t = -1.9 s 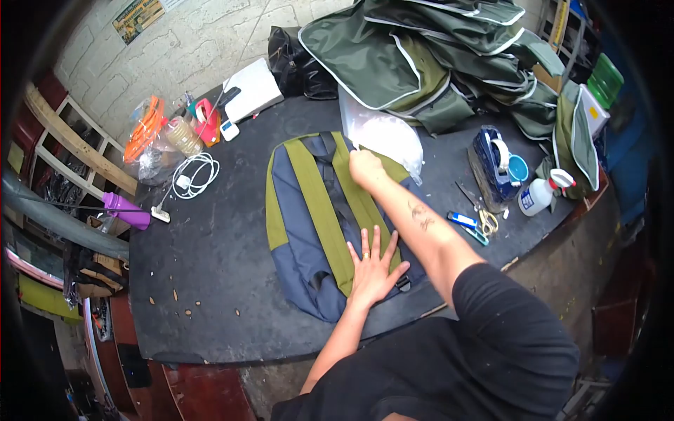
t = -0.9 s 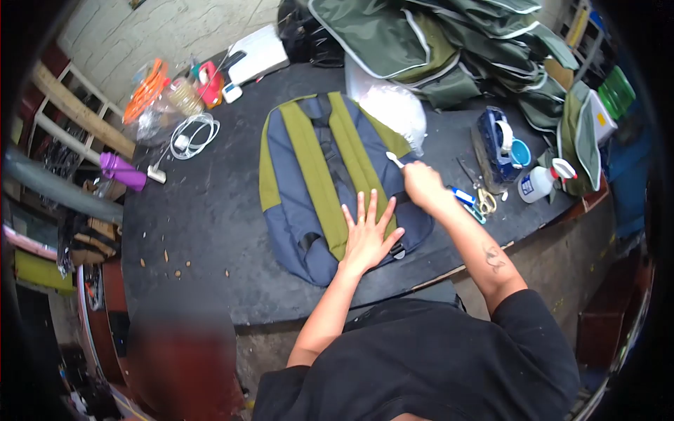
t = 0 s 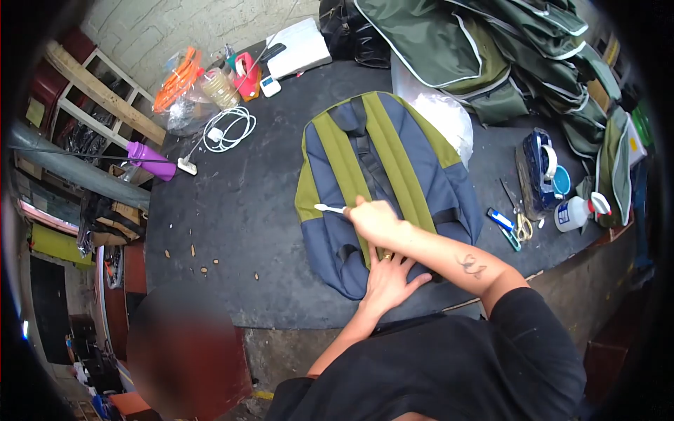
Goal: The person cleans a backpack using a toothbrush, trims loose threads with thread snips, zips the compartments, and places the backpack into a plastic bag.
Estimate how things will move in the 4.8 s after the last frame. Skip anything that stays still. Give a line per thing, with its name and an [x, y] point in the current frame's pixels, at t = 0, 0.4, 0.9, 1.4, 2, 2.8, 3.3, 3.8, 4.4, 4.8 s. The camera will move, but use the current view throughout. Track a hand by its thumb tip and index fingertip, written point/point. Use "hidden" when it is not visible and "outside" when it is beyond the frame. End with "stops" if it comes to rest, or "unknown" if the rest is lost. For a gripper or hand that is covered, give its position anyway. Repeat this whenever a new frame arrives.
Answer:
navy and olive backpack: [381, 189] [381, 189] [381, 189] [382, 205] [394, 222] [406, 227] stops
white and teal toothbrush: [343, 212] [329, 161] [352, 139] [522, 191] stops
dark metal thread snips: [509, 195] [509, 195] [509, 195] [509, 195] [509, 195] [452, 106] [410, 118] [409, 118] [438, 94] [405, 103]
left hand: [431, 278]/[418, 251] [430, 274]/[424, 241] [421, 267]/[417, 237] [367, 99]/[358, 92] [402, 132]/[384, 102] [402, 131]/[378, 105] [403, 122]/[384, 110] [394, 106]/[380, 109] [399, 125]/[385, 110] [406, 136]/[385, 111]
right hand: [354, 223]/[356, 221] [334, 165]/[337, 163] [376, 149]/[372, 135] [498, 231]/[504, 216] [514, 230]/[516, 225] [441, 126]/[439, 90] [427, 124]/[436, 107] [426, 127]/[436, 117] [470, 89]/[465, 74] [446, 101]/[442, 95]

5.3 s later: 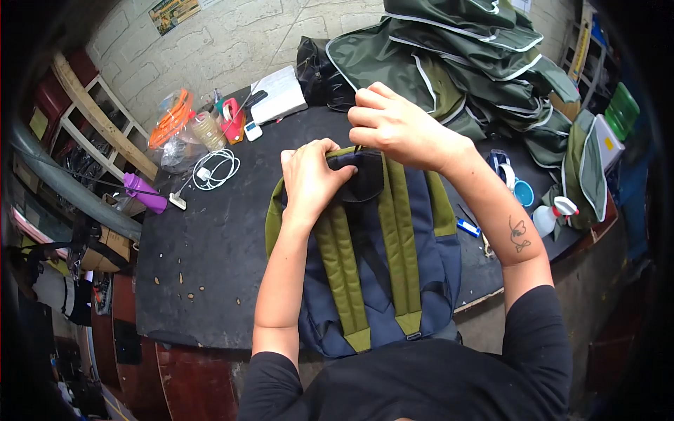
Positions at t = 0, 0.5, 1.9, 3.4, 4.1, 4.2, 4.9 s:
navy and olive backpack: [366, 253] [372, 249] [316, 229] stops
dark metal thread snips: [357, 147] [367, 118] [467, 216] stops
clear plastic bag: hidden hidden [411, 160] [351, 308] [395, 292] [400, 290] [395, 311]
left hand: [352, 170]/[333, 154] [344, 160]/[327, 131] [410, 195]/[417, 195] [316, 258]/[298, 239] [320, 222]/[317, 216] [324, 217]/[322, 218] [345, 243]/[336, 239]
right hand: [371, 146]/[368, 141] [381, 119]/[379, 114] [418, 184]/[421, 164] [411, 349]/[404, 332] [372, 221]/[370, 208] [378, 212]/[382, 202] [365, 238]/[359, 229]

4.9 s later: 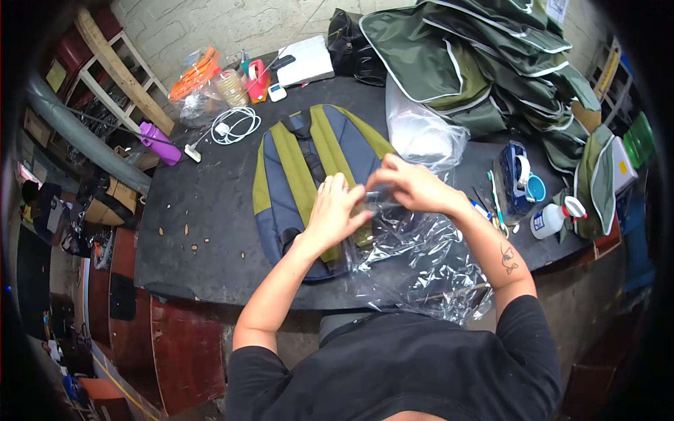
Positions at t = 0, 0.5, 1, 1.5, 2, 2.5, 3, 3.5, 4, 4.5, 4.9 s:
navy and olive backpack: [326, 189] [326, 189] [326, 189] [326, 209] [338, 225] [355, 233] [363, 206] [349, 185] [368, 167] [366, 141] [359, 157]
clear plastic bag: [416, 258] [386, 218] [299, 95] [311, 86] [312, 105] [322, 151] [347, 151] [347, 151] [327, 143] [376, 181] [372, 179]
left hand: [364, 199]/[355, 195] [276, 198]/[284, 182] [245, 157]/[252, 156] [257, 151]/[264, 145] [255, 170]/[252, 157] [266, 257]/[268, 241] [319, 270]/[299, 253] [362, 257]/[319, 234] [338, 177]/[334, 176] [269, 243]/[268, 240] [308, 248]/[304, 244]
right hand: [385, 195]/[380, 186] [408, 170]/[407, 156] [356, 102]/[359, 104] [379, 135]/[369, 143] [387, 148]/[366, 131] [400, 181]/[388, 172] [444, 210]/[447, 200] [383, 264]/[388, 214] [402, 198]/[408, 188] [390, 178]/[409, 159] [380, 216]/[399, 184]

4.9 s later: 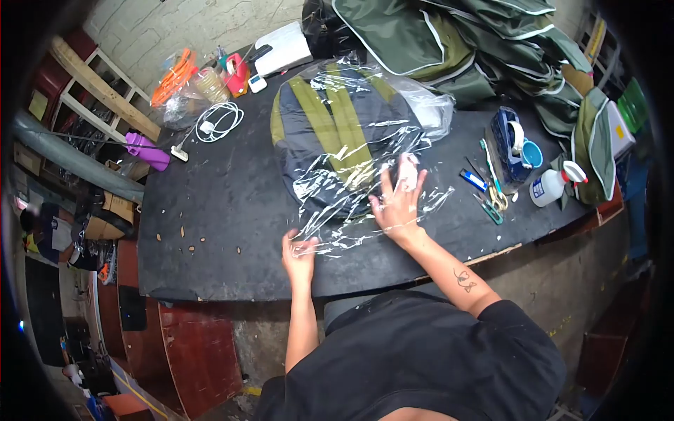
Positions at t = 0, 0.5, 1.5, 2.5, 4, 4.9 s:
navy and olive backpack: [342, 137] [328, 135] [321, 154] hidden [310, 155] [325, 152]
clear plastic bag: [353, 158] [329, 157] [321, 174] hidden [307, 178] [319, 174]
left hand: [300, 236]/[296, 232] [277, 265]/[272, 258] [286, 275]/[268, 260] unknown
right hand: [370, 195]/[386, 160] [344, 205]/[356, 163] [346, 225]/[334, 189] [422, 265]/[418, 236] [322, 220]/[319, 196] [329, 237]/[320, 208]

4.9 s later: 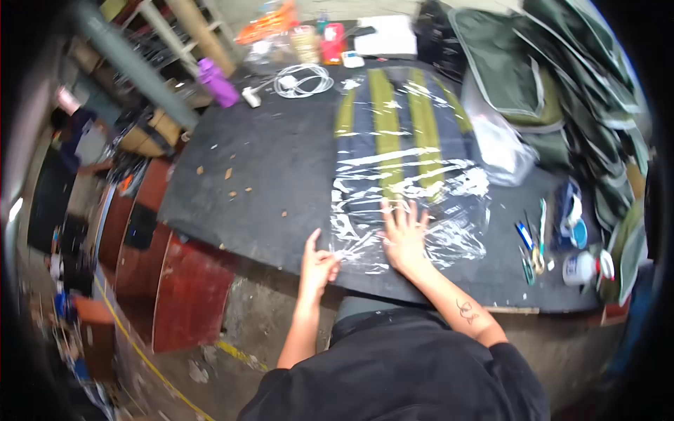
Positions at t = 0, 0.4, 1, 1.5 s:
clear plastic bag: [405, 174] [416, 178] [422, 190] [422, 190]
left hand: [341, 257]/[321, 233] [329, 256]/[328, 250] [302, 222]/[295, 211] [366, 221]/[375, 195]
right hand: [384, 236]/[388, 205] [481, 240]/[491, 236] [510, 250]/[517, 239] [468, 204]/[467, 181]

